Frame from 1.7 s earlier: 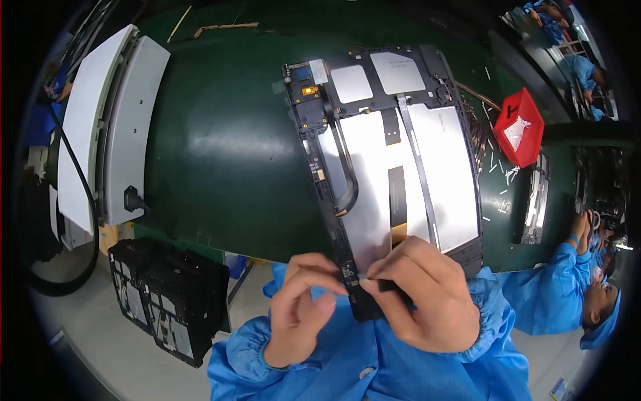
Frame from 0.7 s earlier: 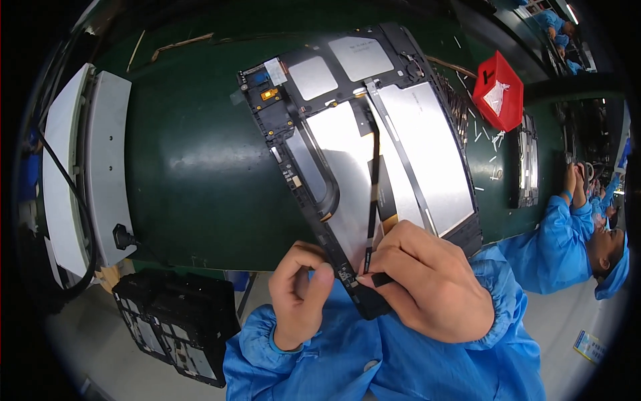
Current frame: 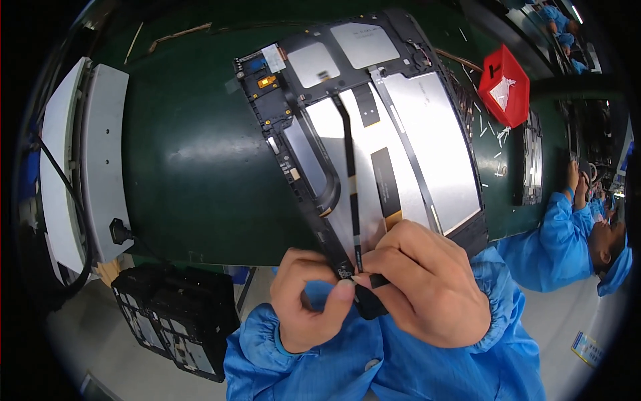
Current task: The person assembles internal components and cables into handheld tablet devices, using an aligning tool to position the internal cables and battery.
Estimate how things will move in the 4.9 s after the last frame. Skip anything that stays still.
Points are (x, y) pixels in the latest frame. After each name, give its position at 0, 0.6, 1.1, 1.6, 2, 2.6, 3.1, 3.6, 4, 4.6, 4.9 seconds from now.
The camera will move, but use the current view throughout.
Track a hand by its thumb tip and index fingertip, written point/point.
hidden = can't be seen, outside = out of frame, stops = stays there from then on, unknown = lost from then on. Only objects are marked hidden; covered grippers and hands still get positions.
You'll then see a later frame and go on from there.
thin black flex cable: (353, 183) (336, 323) (361, 313) (360, 308) (341, 290) (320, 273) (333, 253) (363, 210) (360, 203) (356, 183) (359, 182)
small black aligning tool: (380, 281) (385, 302) (433, 323) hidden hidden hidden hidden hidden hidden hidden hidden
left hand: (349, 279)/(335, 278) (339, 286)/(332, 280) (361, 315)/(354, 302) (327, 319)/(308, 298) (364, 293)/(359, 288) (355, 252)/(356, 236) (353, 244)/(353, 233) (357, 197)/(358, 185) unknown
right hand: (368, 282)/(373, 266) (355, 312)/(357, 287) (377, 332)/(369, 304) (381, 325)/(367, 318) (546, 95)/(546, 85) (392, 290)/(385, 273) (391, 284)/(378, 269) (390, 287)/(374, 273) (392, 290)/(373, 273) (384, 286)/(377, 275) (386, 288)/(376, 274)

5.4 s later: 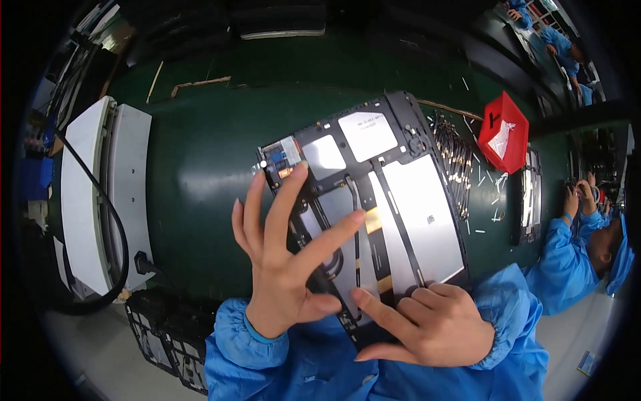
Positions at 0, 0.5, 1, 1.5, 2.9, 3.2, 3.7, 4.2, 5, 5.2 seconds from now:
black tablet chassis with silver panel: (373, 216) (372, 226) (469, 161) hidden hidden hidden hidden hidden hidden hidden
thin black flex cable: (357, 244) (350, 249) (472, 220) hidden hidden hidden hidden hidden hidden hidden
thin black flex cable: hidden hidden hidden hidden (460, 183) (400, 373) (366, 380) (422, 310) (406, 236) (409, 236)
left hand: (356, 307)/(343, 220) (315, 316)/(291, 252) (349, 375)/(311, 255) (280, 261)/(247, 239) (301, 320)/(285, 294) (403, 381)/(411, 367) (381, 393)/(387, 377) (351, 352)/(346, 320) (338, 357)/(355, 320) (346, 334)/(350, 322)
right hand: (363, 355)/(364, 293) (443, 261)/(470, 210) (558, 222)/(530, 174) unknown

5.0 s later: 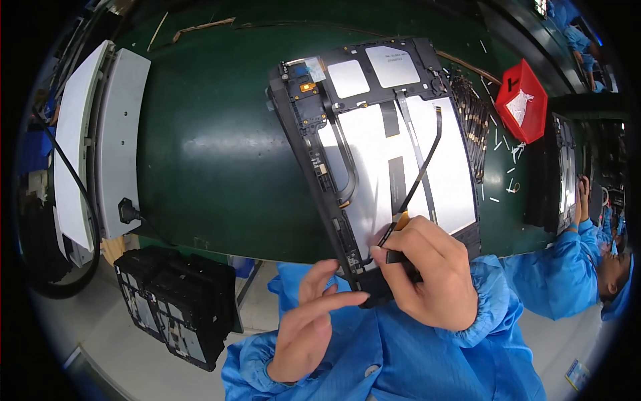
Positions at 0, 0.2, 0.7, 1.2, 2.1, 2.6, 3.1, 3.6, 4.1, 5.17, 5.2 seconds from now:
thin black flex cable: (418, 180) (421, 180) (409, 189) (380, 182) (351, 299) (366, 334) (339, 301) (345, 242) (349, 233) (369, 210) (369, 210)
small black aligning tool: (396, 257) (397, 258) (390, 268) (385, 268) (388, 288) hidden hidden hidden hidden hidden hidden
left hand: (327, 325)/(352, 282) (339, 297)/(344, 284) (346, 267)/(331, 258) (348, 270)/(334, 262) (348, 315)/(343, 295) (350, 295)/(338, 261) (360, 271)/(354, 270) (358, 235)/(350, 227) (354, 229)/(344, 224) (365, 201)/(370, 194) (365, 201)/(369, 194)
right hand: (385, 261)/(387, 246) (388, 262)/(388, 245) (379, 271)/(383, 256) (374, 269)/(377, 258) (365, 283)/(371, 269) (392, 327)/(378, 318) (546, 115)/(547, 106) (390, 281)/(388, 260) (389, 278)/(380, 260) stops

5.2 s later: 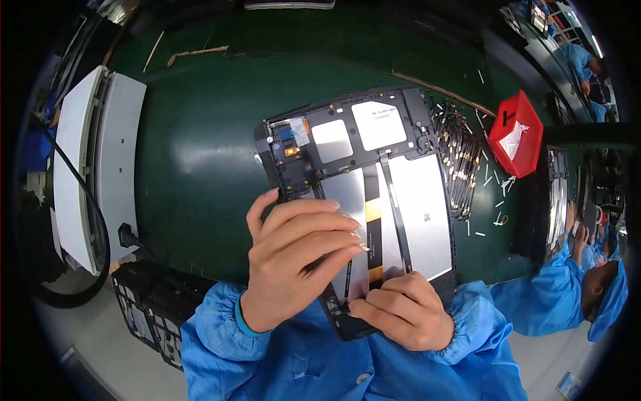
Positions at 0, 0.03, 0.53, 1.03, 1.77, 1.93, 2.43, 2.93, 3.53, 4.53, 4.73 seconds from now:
black tablet chassis with silver panel: (371, 209) (371, 208) (371, 208) (375, 209) (368, 209) (368, 209) (372, 209) (607, 128) hidden hidden hidden
thin black flex cable: (352, 256) (352, 255) (352, 255) (362, 233) (350, 238) (350, 236) (348, 226) hidden hidden hidden hidden
small black aligning tool: hidden hidden hidden hidden hidden hidden hidden hidden hidden (464, 194) (452, 202)
left hand: (348, 249)/(352, 245) (347, 249)/(351, 245) (349, 250)/(353, 245) (357, 262)/(358, 217) (336, 299)/(341, 215) (345, 273)/(337, 209) (323, 319)/(286, 240) (315, 340)/(284, 219) (282, 242)/(248, 218) (269, 244)/(263, 223) (284, 256)/(278, 236)
right hand: (367, 316)/(357, 304) (367, 317)/(358, 304) (368, 318)/(357, 305) (372, 317)/(365, 309) (342, 357)/(347, 303) (356, 348)/(359, 316) (430, 250)/(438, 217) (624, 190)/(616, 152) unknown

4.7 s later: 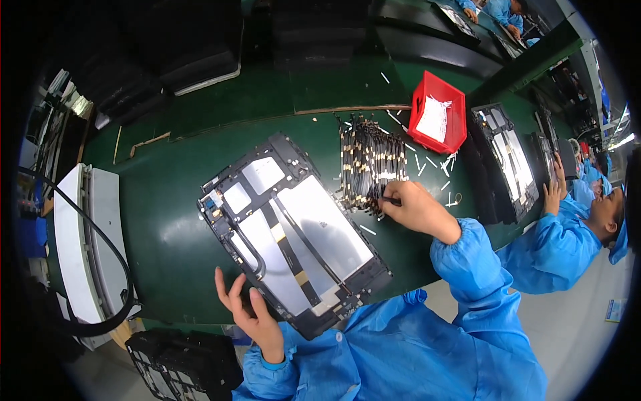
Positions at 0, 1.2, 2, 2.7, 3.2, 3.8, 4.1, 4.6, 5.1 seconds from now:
thin black flex cable: (382, 180) (427, 189) (363, 252) (321, 243) (310, 249) (282, 250) (283, 345) (302, 323) (302, 336)
small black aligning tool: (393, 202) hidden (341, 310) (313, 299) (309, 308) (305, 307) (307, 319) (328, 328) (330, 316)
left hand: (249, 289)/(242, 274) (398, 251)/(396, 249) (299, 340)/(286, 319) (279, 329)/(296, 334) (284, 316)/(285, 316) (294, 313)/(284, 309) (292, 326)/(286, 318) (300, 332)/(294, 320) (296, 312)/(297, 308)
right hand: (383, 204)/(390, 200) (420, 208)/(415, 214) (323, 317)/(322, 309) (309, 300)/(308, 294) (313, 311)/(304, 302) (310, 311)/(299, 301) (298, 319)/(294, 308) (322, 324)/(292, 316) (446, 159)/(439, 146)

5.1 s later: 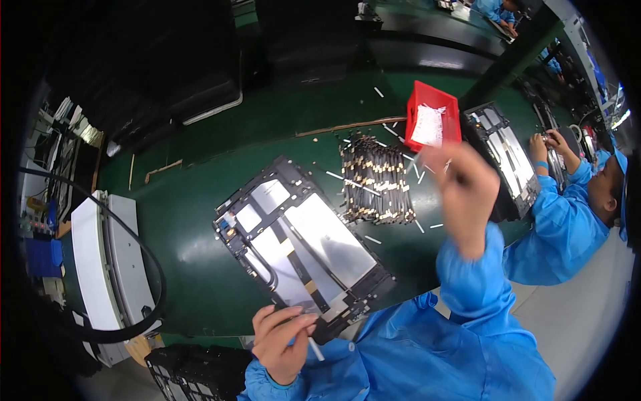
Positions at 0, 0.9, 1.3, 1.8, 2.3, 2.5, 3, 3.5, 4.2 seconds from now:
black tablet chassis with silver panel: (301, 251) (301, 251) (301, 251) (301, 251) (301, 251) (301, 251) (301, 251) (298, 249) (449, 14)
thin black flex cable: (312, 343) (291, 305) (300, 291) (300, 283) (299, 280) (298, 267) (289, 267) (287, 276) (432, 8)
small black aligning tool: (337, 321) (340, 302) (341, 304) hidden hidden hidden hidden (378, 253) hidden
left hand: (306, 320)/(306, 316) (293, 297)/(284, 292) (293, 287)/(289, 282) (293, 275)/(290, 273) (295, 276)/(283, 265) (283, 296)/(268, 265) (274, 301)/(279, 249) (265, 306)/(232, 283) (238, 302)/(228, 263)
right hand: (436, 165)/(426, 154) (334, 317)/(316, 306) (337, 320)/(316, 309) (335, 320)/(316, 310) (336, 321)/(318, 310) (328, 319)/(320, 312) (317, 351)/(304, 302) (353, 260)/(360, 219) (511, 46)/(489, 28)

